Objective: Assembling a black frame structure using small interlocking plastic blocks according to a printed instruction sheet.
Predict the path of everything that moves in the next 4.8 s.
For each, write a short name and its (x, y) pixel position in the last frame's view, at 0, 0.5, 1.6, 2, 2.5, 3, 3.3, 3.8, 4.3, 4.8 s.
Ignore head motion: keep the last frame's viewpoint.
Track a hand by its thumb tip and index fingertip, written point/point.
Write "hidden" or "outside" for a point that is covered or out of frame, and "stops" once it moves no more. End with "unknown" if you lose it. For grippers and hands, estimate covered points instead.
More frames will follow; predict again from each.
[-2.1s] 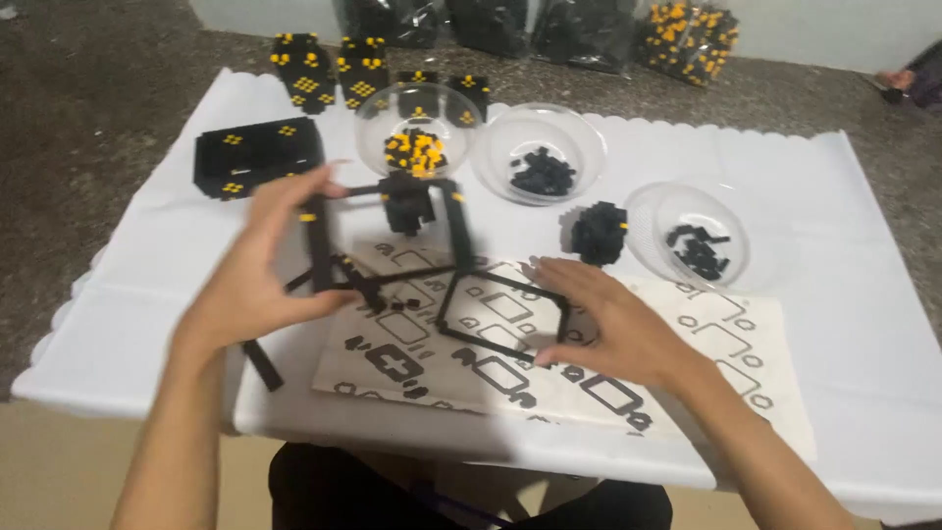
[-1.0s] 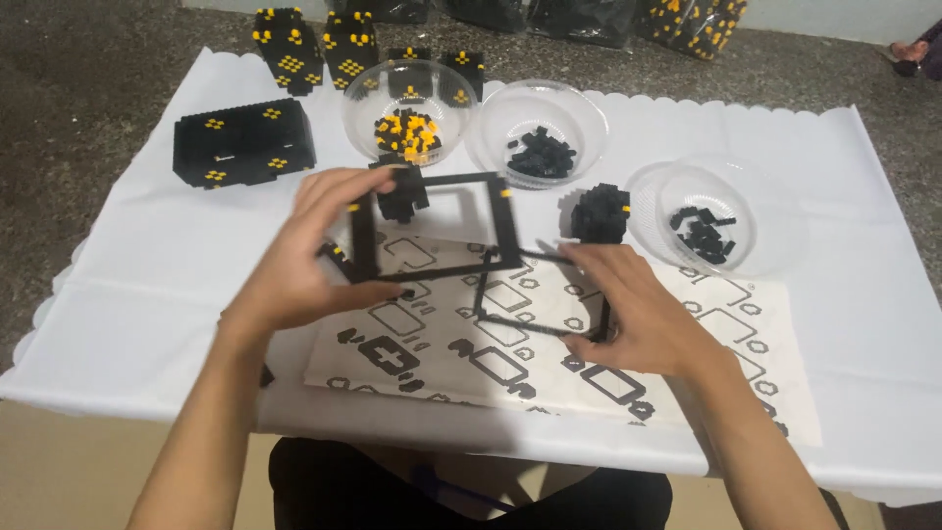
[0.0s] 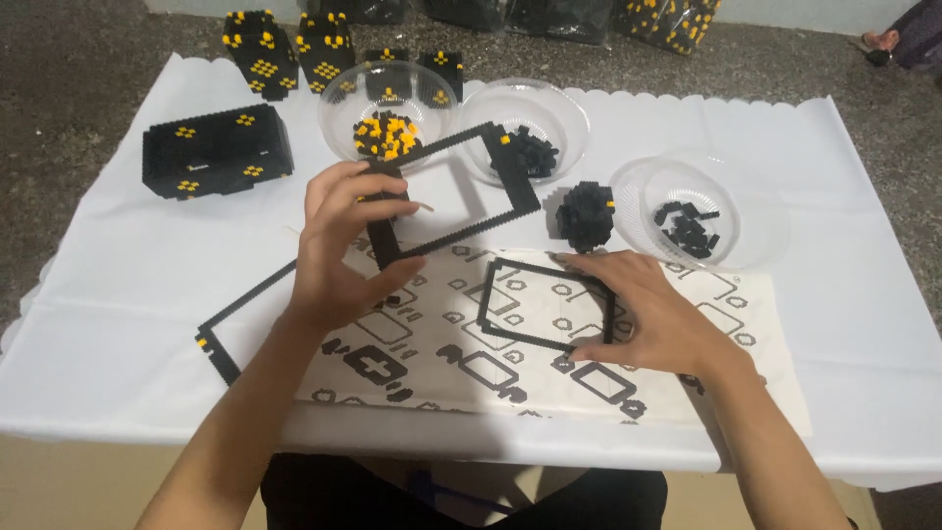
wide black rectangular block frame with yellow studs: (449, 194) (442, 189) (450, 197) (458, 216) (434, 222) (430, 230) (431, 229) (434, 230) (443, 258) (449, 261)
thin black rectangular block frame: (546, 306) (548, 292) (563, 320) (655, 299) (593, 333) (581, 342) (581, 341) (550, 333) (570, 353) (596, 363)
left hand: (425, 256)/(413, 209) (423, 255)/(401, 209) (431, 262)/(404, 245) (437, 277)/(413, 254) (423, 283)/(397, 263) (416, 286)/(389, 267) (414, 285)/(388, 267) (415, 292)/(385, 270) (417, 312)/(397, 289) (424, 315)/(402, 287)
right hand: (572, 363)/(568, 259) (574, 352)/(573, 253) (581, 375)/(583, 286) (668, 360)/(687, 289) (609, 393)/(618, 302) (610, 403)/(620, 286) (637, 405)/(655, 283) (604, 385)/(612, 275) (622, 410)/(613, 298) (649, 417)/(644, 310)

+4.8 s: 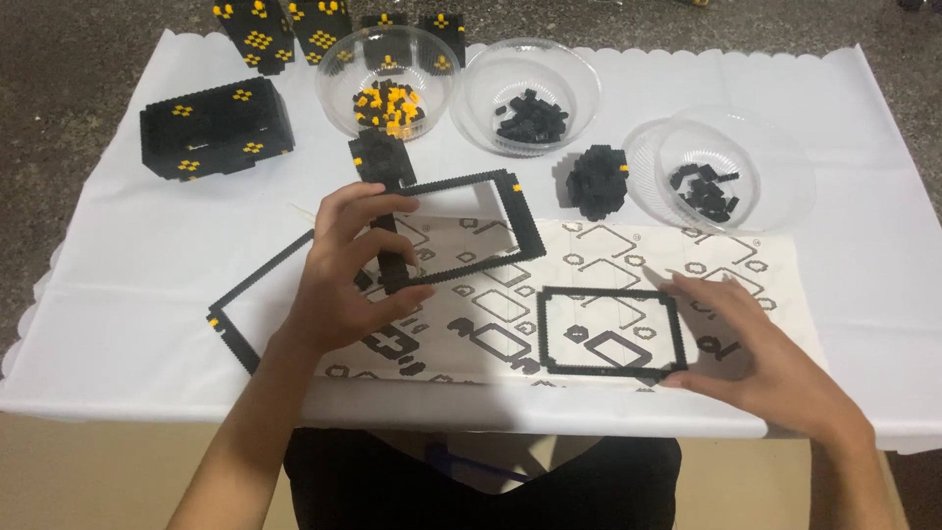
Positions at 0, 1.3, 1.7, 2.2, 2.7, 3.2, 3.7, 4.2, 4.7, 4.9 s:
wide black rectangular block frame with yellow studs: (456, 231) (471, 253) (466, 248) (457, 216) (503, 268) (539, 321) (539, 321) (540, 319) (548, 308) (546, 301)
thin black rectangular block frame: (611, 333) (586, 327) (579, 326) (598, 323) (551, 323) (556, 324) (554, 326) (550, 317) stops
left hand: (433, 288)/(409, 260) (451, 309)/(444, 223) (450, 303)/(438, 211) (445, 287)/(414, 194) (467, 332)/(465, 230) (503, 384)/(511, 270) (498, 391)/(515, 272) (489, 330)/(468, 280) (502, 330)/(473, 262) (504, 327)/(467, 259)
right hand: (666, 386)/(661, 276) (641, 376)/(636, 274) (641, 376)/(636, 269) (658, 373)/(659, 267) (605, 381)/(620, 248) (608, 384)/(624, 245) (599, 385)/(606, 263) (612, 352)/(639, 269) (612, 321)/(639, 276) (617, 312)/(625, 288)

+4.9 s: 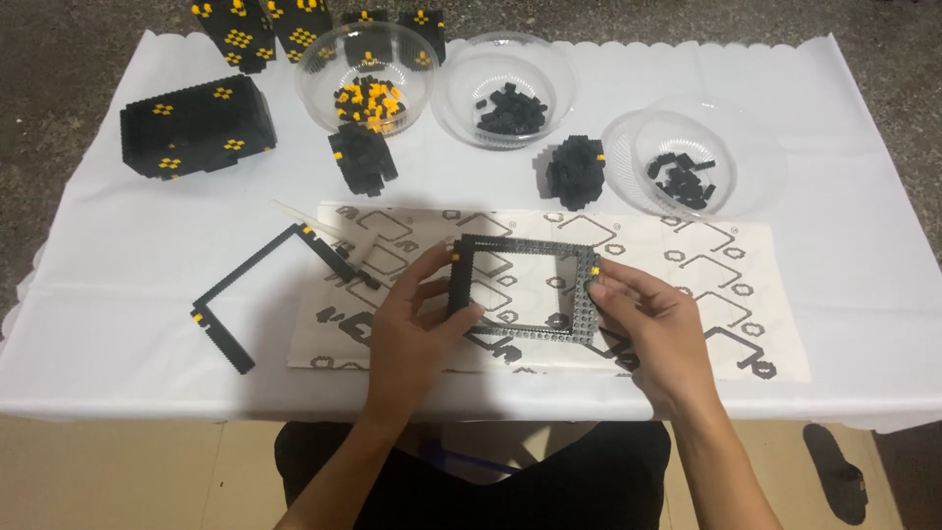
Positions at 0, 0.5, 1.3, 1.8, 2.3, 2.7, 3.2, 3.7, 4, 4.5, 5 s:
wide black rectangular block frame with yellow studs: (523, 289) (521, 294) (515, 295) (515, 300) (513, 296) (504, 285) (505, 281) (492, 268) (467, 212) (470, 147) (471, 150)
left hand: (481, 314)/(444, 248) (476, 314)/(442, 252) (469, 309)/(435, 255) (468, 305)/(440, 258) (504, 334)/(495, 285) (519, 324)/(526, 308) (520, 316)/(528, 305) (510, 315)/(519, 302) (485, 266)/(500, 256) (473, 203)/(486, 185) (472, 206)/(484, 190)
right hand: (592, 297)/(601, 275) (583, 287)/(590, 274) (568, 290)/(590, 270) (579, 304)/(591, 281) (579, 305)/(584, 280) (597, 308)/(593, 278) (588, 313)/(588, 280) (574, 316)/(566, 287) (566, 271)/(547, 247) (540, 202)/(529, 172) (540, 215)/(539, 188)

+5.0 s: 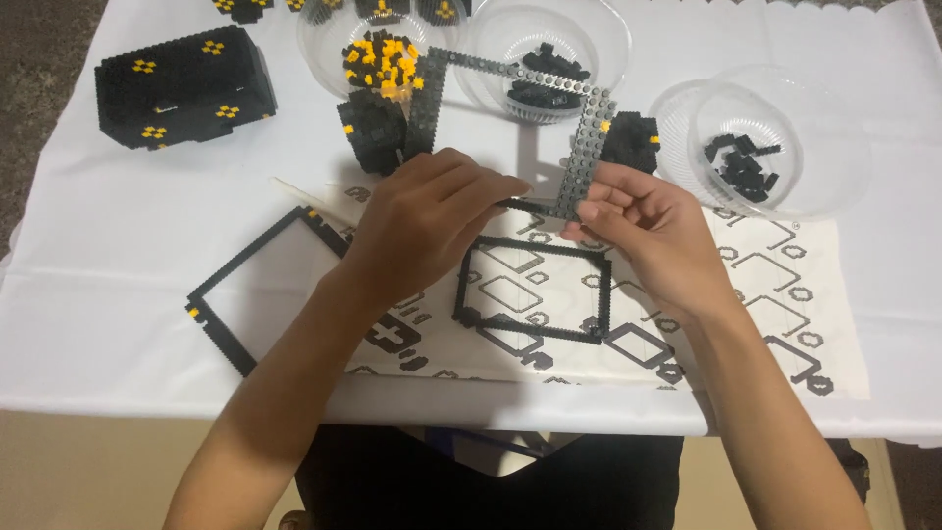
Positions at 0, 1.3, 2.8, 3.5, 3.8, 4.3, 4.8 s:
wide black rectangular block frame with yellow studs: (505, 132) (510, 138) (539, 287) stops
left hand: (504, 201)/(521, 184) (518, 206)/(533, 198) (540, 341)/(552, 317) (547, 355)/(555, 321) (551, 349)/(560, 315) (534, 342)/(544, 303) (437, 302)/(442, 280)
right hand: (583, 213)/(581, 179) (589, 215)/(582, 173) (624, 352)/(624, 285) (623, 356)/(624, 289) (625, 352)/(625, 287) outside outside

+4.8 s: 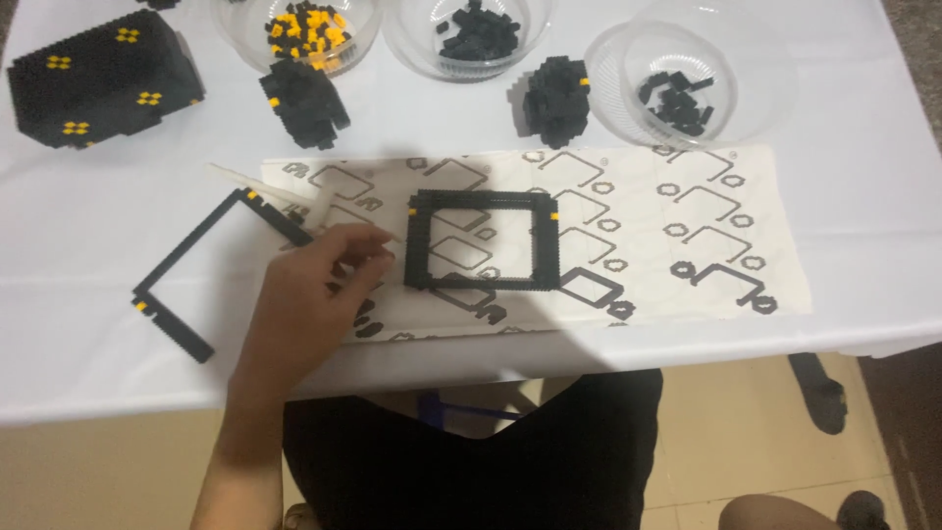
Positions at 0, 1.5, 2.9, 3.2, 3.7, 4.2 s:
wide black rectangular block frame with yellow studs: (483, 240) (516, 274) (588, 262) (589, 265) (592, 254) (591, 255)
thin black rectangular block frame: (483, 243) (518, 277) (588, 265) (589, 268) (592, 257) (591, 258)
left hand: (384, 264)/(388, 243) (447, 336)/(443, 286) (525, 319)/(511, 252) (534, 319)/(526, 264) (533, 300)/(532, 263) (530, 308)/(529, 265)
right hand: outside/(737, 501) (584, 292)/(597, 236) (634, 262)/(676, 232) (642, 263)/(674, 231) (650, 254)/(679, 222) (648, 255)/(676, 225)

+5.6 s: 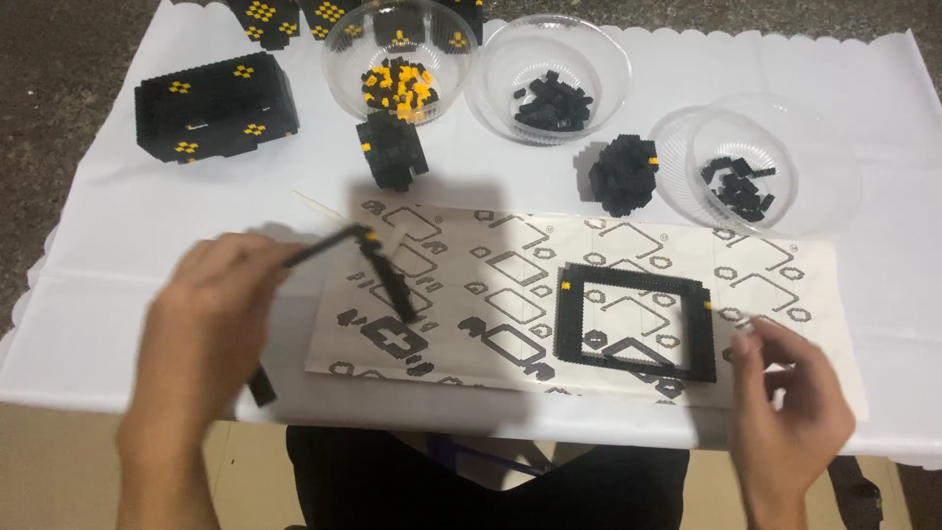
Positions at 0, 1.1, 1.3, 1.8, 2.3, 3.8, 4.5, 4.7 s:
U-shaped black block frame with yellow studs: (316, 291) (440, 349) (420, 363) (418, 367) (400, 369) (654, 301) stops
left hand: (276, 276)/(304, 245) (408, 323)/(435, 292) (355, 333)/(355, 307) (313, 384)/(337, 354) (328, 404)/(341, 392) (597, 264)/(595, 251) stops
right hand: (738, 341)/(747, 332) (522, 415)/(498, 420) (506, 419)/(481, 421) (512, 405)/(485, 415) (492, 413)/(475, 420) (739, 370)/(745, 335) (734, 369)/(745, 329) (730, 361)/(741, 328)

